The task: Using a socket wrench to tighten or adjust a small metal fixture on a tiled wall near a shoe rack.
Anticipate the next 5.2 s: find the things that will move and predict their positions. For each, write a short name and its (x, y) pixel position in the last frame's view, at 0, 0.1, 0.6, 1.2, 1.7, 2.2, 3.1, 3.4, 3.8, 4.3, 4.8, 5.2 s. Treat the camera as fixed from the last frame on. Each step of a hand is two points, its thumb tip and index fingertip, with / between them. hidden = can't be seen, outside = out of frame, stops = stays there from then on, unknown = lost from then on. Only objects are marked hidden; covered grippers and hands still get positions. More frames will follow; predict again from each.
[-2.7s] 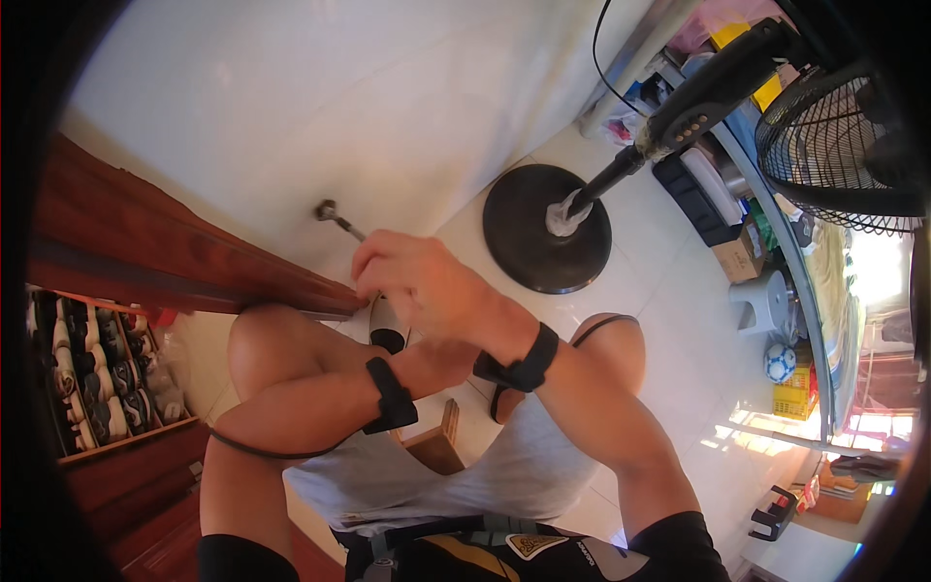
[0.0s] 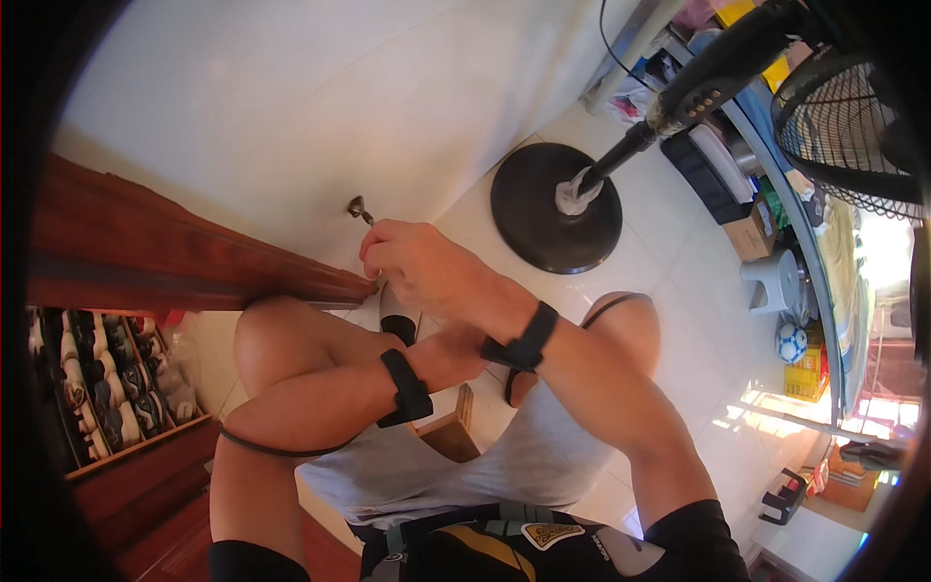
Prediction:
slim gray-handled metal tool: (377, 230) (347, 240) (379, 214) (392, 203) (343, 238) (365, 229) (409, 183) (416, 177) (421, 188) (385, 196) (353, 189) (398, 187)
left hand: (436, 374)/(445, 364) (479, 356)/(490, 345) (486, 352)/(497, 346) (490, 354)/(496, 348) (485, 354)/(495, 346) (491, 353)/(499, 346) (472, 366)/(472, 365) (468, 366)/(467, 365) (470, 372)/(469, 371) (464, 379)/(463, 378) (467, 392)/(465, 390) (474, 389)/(470, 391)
right hand: (382, 277)/(370, 284) (369, 287)/(357, 294) (386, 268)/(374, 273) (396, 256)/(383, 262) (372, 291)/(359, 297) (380, 279)/(372, 280) (413, 215)/(391, 216) (421, 211)/(397, 211) (409, 236)/(390, 235) (392, 254)/(377, 251) (383, 259)/(375, 254) (395, 256)/(381, 250)

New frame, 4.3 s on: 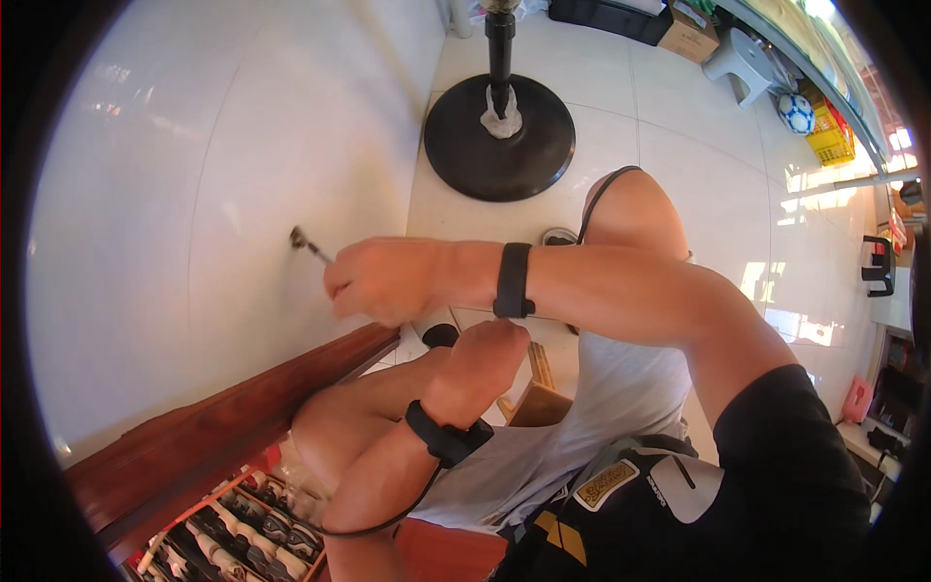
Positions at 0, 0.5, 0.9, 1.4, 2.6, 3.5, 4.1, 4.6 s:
slim gray-handled metal tool: (324, 259) (285, 285) (317, 252) (281, 283) (286, 205) (304, 310) (319, 242) (345, 227)
left hand: (509, 351)/(509, 350) (518, 360)/(516, 360) (522, 354)/(521, 357) (526, 340)/(526, 334) (511, 347)/(511, 344) (517, 334)/(521, 332) (512, 347)/(509, 345) (517, 349)/(514, 347)
right hand: (366, 297)/(353, 305) (350, 315)/(340, 318) (358, 306)/(342, 310) (350, 334)/(328, 350) (339, 311)/(334, 315) (368, 359)/(354, 374) (363, 306)/(356, 313) (379, 288)/(371, 289)

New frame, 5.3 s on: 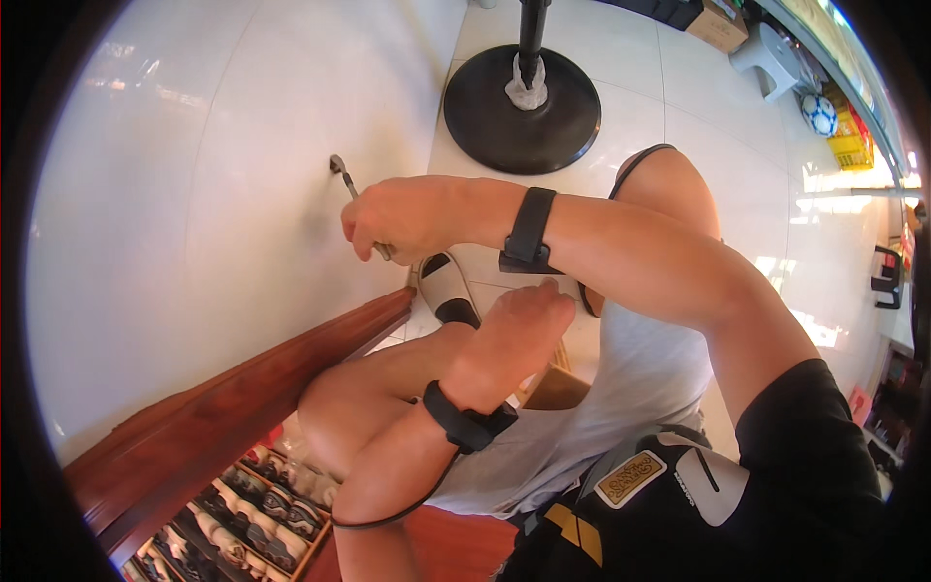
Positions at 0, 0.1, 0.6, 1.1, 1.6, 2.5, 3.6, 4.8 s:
slim gray-handled metal tool: (355, 196) (343, 206) (333, 202) (322, 233) (312, 171) (300, 220) (303, 199) (300, 297)
left hand: (547, 318)/(551, 315) (551, 312)/(555, 310) (561, 298)/(572, 278) (509, 276)/(519, 252) (528, 272)/(521, 239) (498, 254)/(500, 239) (511, 265)/(517, 243) (503, 250)/(507, 230)
right hand: (387, 262)/(371, 268) (370, 270)/(352, 270) (320, 253)/(324, 252) (330, 297)/(325, 287) (305, 223)/(315, 218) (312, 242)/(315, 252) (297, 223)/(306, 240) (333, 334)/(309, 297)

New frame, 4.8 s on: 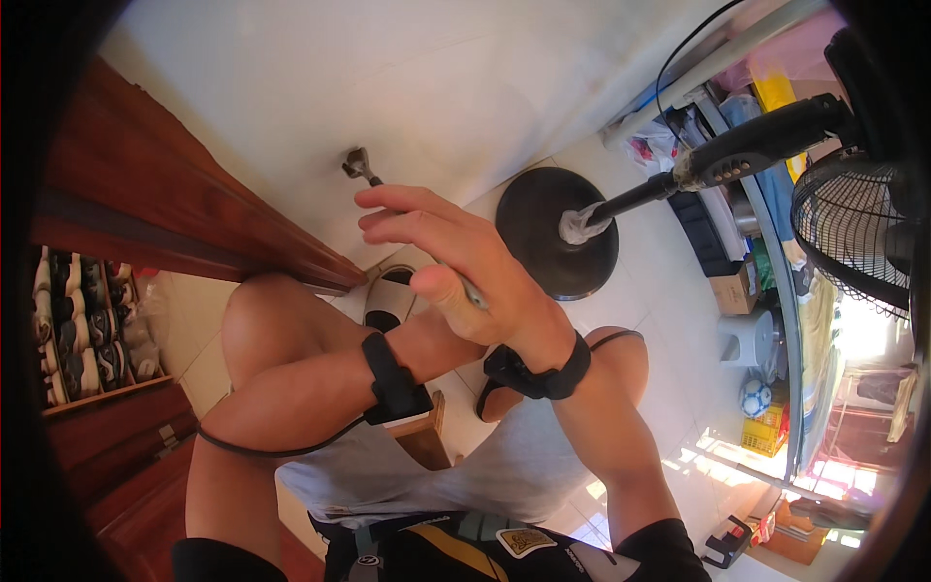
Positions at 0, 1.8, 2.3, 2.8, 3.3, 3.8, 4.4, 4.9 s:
slim gray-handled metal tool: (400, 212) (379, 232) (371, 226) (397, 207) (432, 193) (442, 189) (480, 158) (436, 193)
right hand: (413, 267)/(390, 217) (361, 289)/(366, 279) (364, 283)/(373, 273) (377, 248)/(386, 248) (399, 241)/(403, 239) (461, 191)/(445, 152) (478, 157)/(471, 147) (439, 192)/(429, 180)

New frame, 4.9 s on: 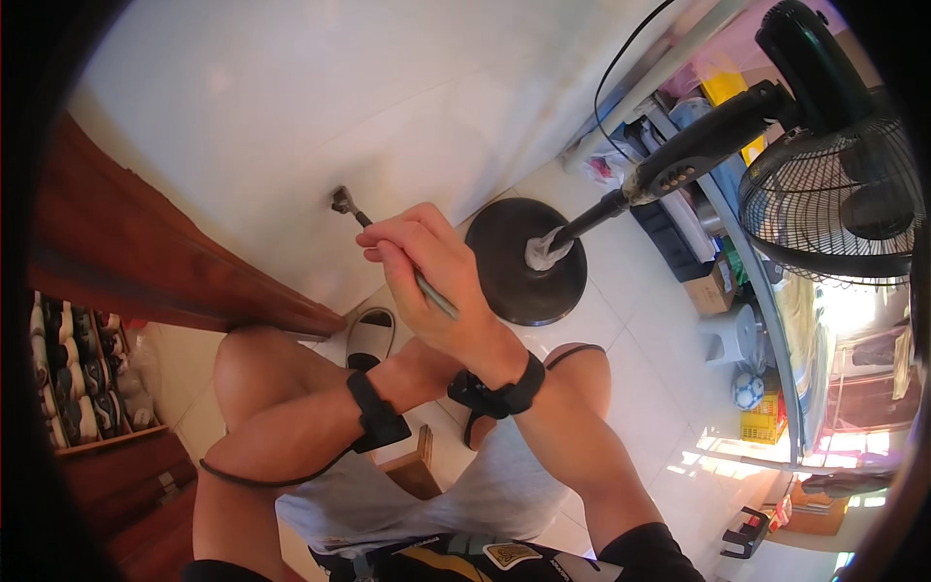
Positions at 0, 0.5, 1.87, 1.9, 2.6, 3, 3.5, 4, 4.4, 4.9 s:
slim gray-handled metal tool: (384, 244) (371, 257) (453, 199) (459, 197) (501, 188) (547, 184) (539, 177) (535, 179) stops
left hand: (467, 368)/(474, 358) (465, 374)/(476, 358) (466, 376)/(481, 369) (466, 370)/(480, 364) (340, 177)/(348, 174) (369, 202)/(382, 196) (377, 199)/(388, 199) (330, 169)/(338, 171) (377, 200)/(387, 202) (355, 179)/(366, 182)
right hand: (387, 243)/(376, 233) (374, 249)/(364, 246) (461, 166)/(444, 185) (467, 162)/(448, 182) (529, 164)/(491, 176) (593, 175)/(550, 173) (587, 170)/(544, 166) stops

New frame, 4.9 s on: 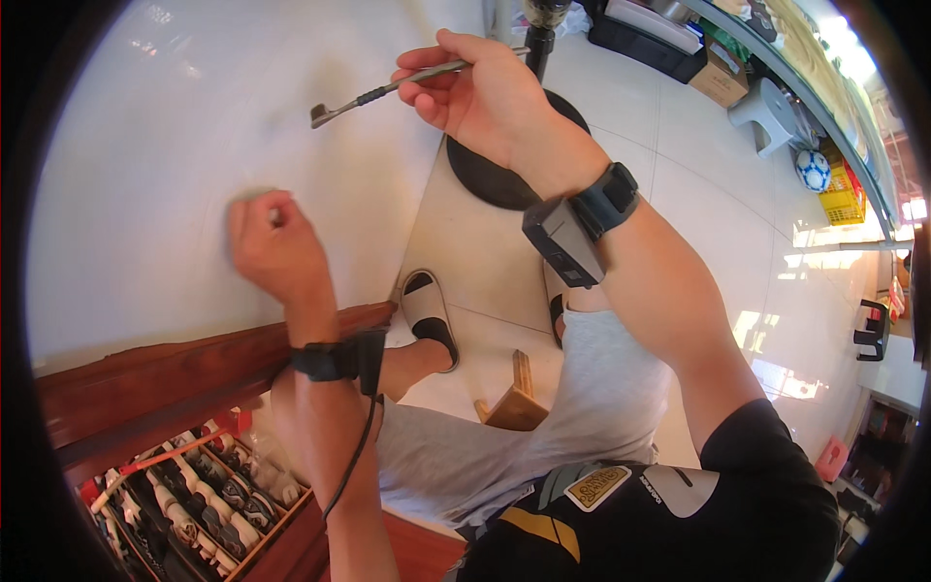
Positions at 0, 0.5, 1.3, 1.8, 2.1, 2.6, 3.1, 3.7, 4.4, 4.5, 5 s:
slim gray-handled metal tool: (407, 80) (344, 145) (322, 188) (326, 191) (325, 197) (312, 219) (328, 221) (329, 247) (312, 306) (333, 273) (311, 310)
left hand: (278, 201)/(284, 197) (464, 273)/(477, 270) (485, 308)/(492, 271) (480, 316)/(489, 270) (482, 306)/(491, 270) (481, 308)/(493, 278) (484, 304)/(490, 285) (496, 313)/(503, 294) (482, 339)/(486, 328) (494, 322)/(496, 312) (488, 334)/(486, 320)
right hand: (446, 35)/(406, 66) (353, 138)/(336, 149) (331, 207)/(317, 203) (344, 212)/(326, 203) (337, 231)/(322, 224) (336, 251)/(318, 248) (339, 242)/(322, 239) (341, 274)/(323, 274) (338, 316)/(305, 319) (338, 316)/(304, 318) (349, 343)/(337, 344)

